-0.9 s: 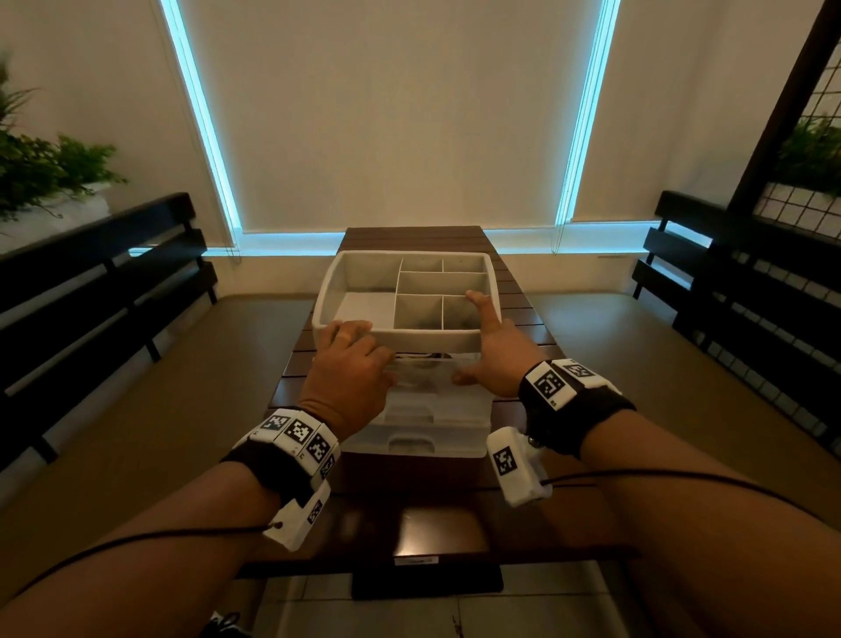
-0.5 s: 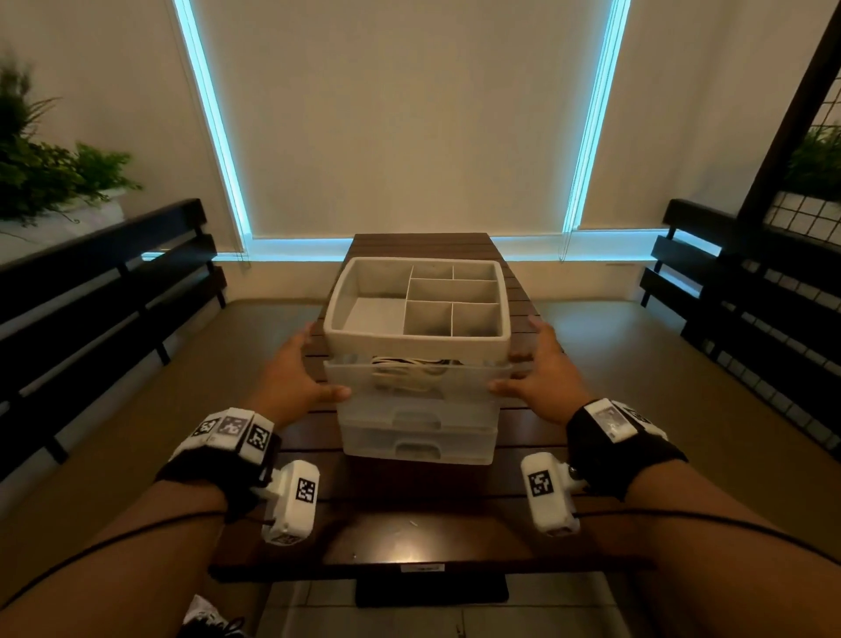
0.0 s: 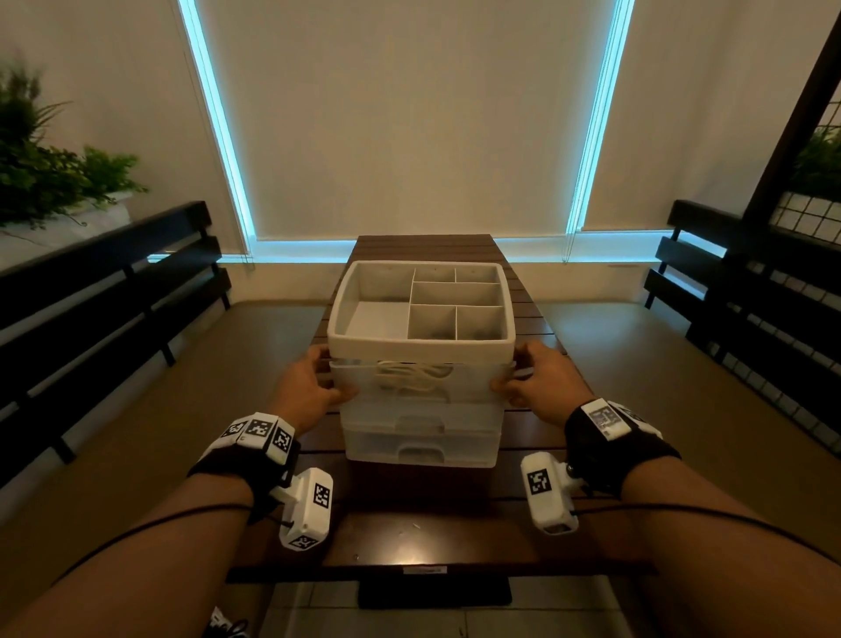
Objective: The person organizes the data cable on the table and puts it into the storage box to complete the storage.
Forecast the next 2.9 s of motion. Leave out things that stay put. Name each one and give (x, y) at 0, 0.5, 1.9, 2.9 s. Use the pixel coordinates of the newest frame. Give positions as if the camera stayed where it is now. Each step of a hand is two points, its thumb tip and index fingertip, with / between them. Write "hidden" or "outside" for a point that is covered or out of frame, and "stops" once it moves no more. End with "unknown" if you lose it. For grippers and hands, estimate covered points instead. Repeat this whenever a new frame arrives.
white plastic storage box with divided top: (422, 357) (434, 372) (434, 357) (431, 285)
translucent plastic drawer: (420, 383) (433, 396) (435, 378) (432, 300)
left hand: (356, 391)/(339, 352) (360, 399)/(345, 368) (367, 326)/(365, 327) (383, 260)/(377, 266)
right hand: (492, 386)/(500, 354) (510, 390)/(516, 365) (514, 318)/(523, 291) (485, 258)/(496, 244)

